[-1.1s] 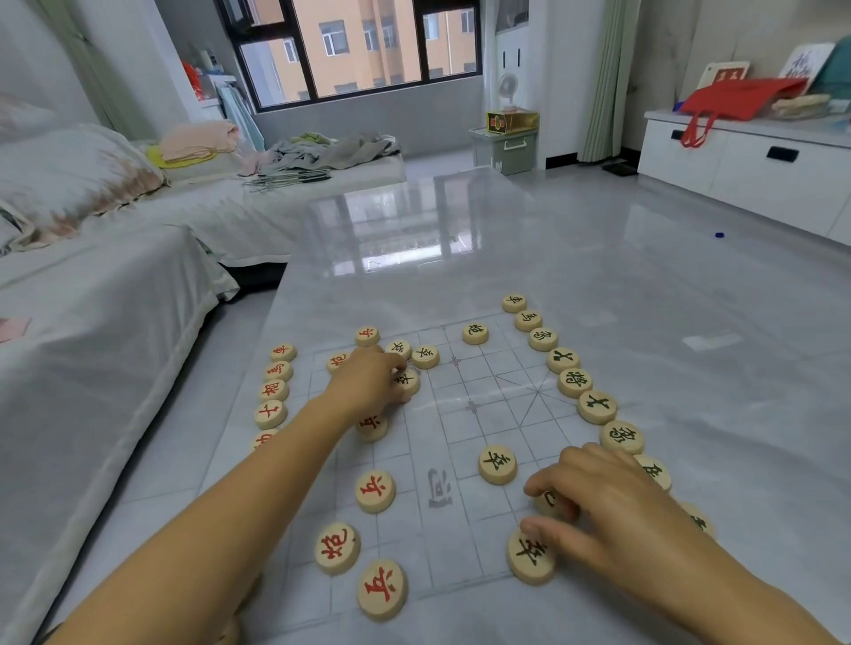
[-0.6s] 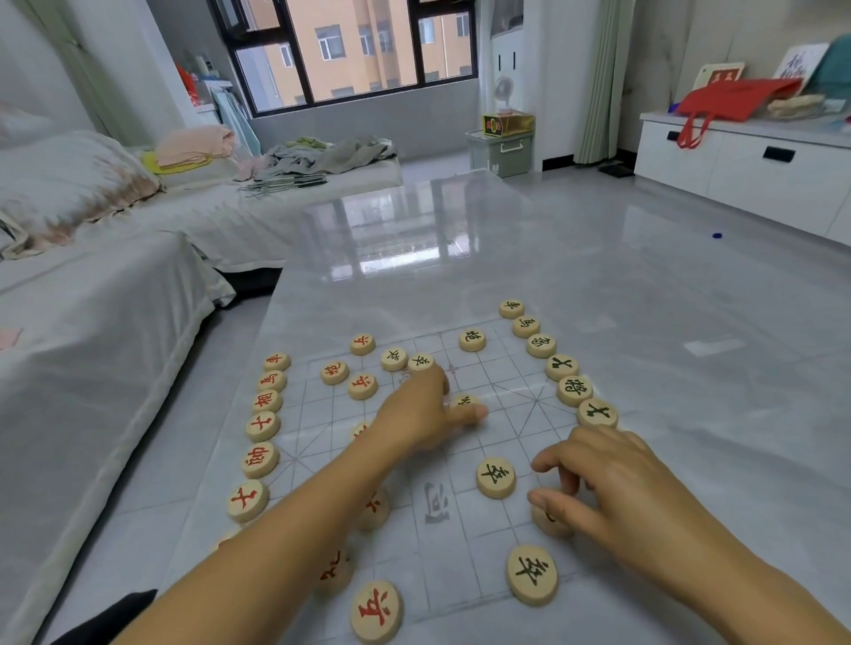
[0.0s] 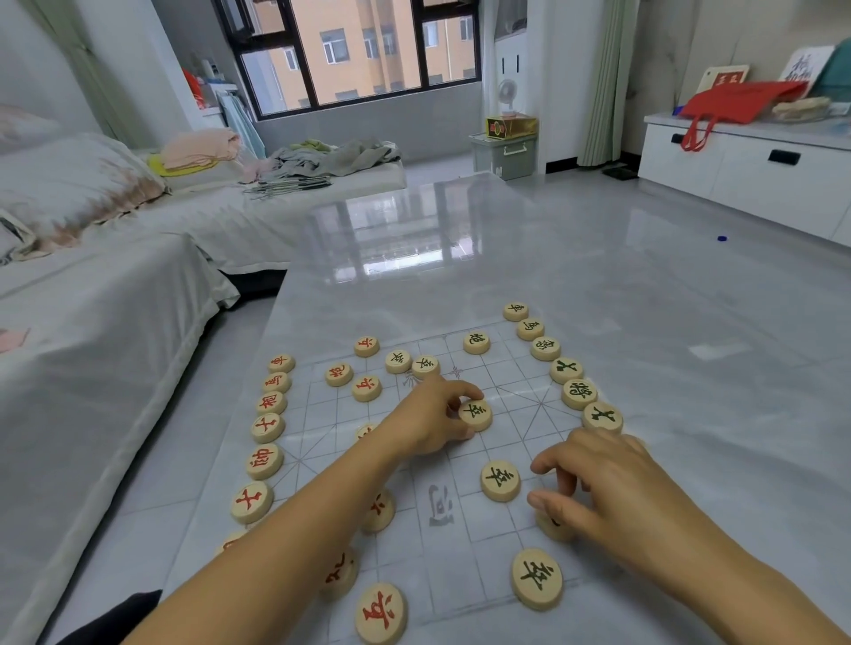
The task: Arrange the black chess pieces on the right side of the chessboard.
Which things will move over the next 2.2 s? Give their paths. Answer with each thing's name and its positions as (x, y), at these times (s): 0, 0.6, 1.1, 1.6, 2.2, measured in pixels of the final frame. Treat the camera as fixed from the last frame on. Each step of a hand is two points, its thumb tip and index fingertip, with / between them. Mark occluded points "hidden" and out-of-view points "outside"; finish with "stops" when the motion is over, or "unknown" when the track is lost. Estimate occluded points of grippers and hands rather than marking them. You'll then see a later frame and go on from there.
round wooden black pawn piece: (425, 366) (427, 366) (457, 369) stops
left hand: (477, 425)/(484, 388) (418, 366)/(429, 349) (457, 375)/(451, 349) (393, 338)/(392, 321) (424, 355)/(407, 344)
right hand: (518, 478)/(510, 446) (510, 457)/(501, 427) (510, 469)/(512, 467) (512, 463)/(513, 457) (508, 436)/(510, 465)

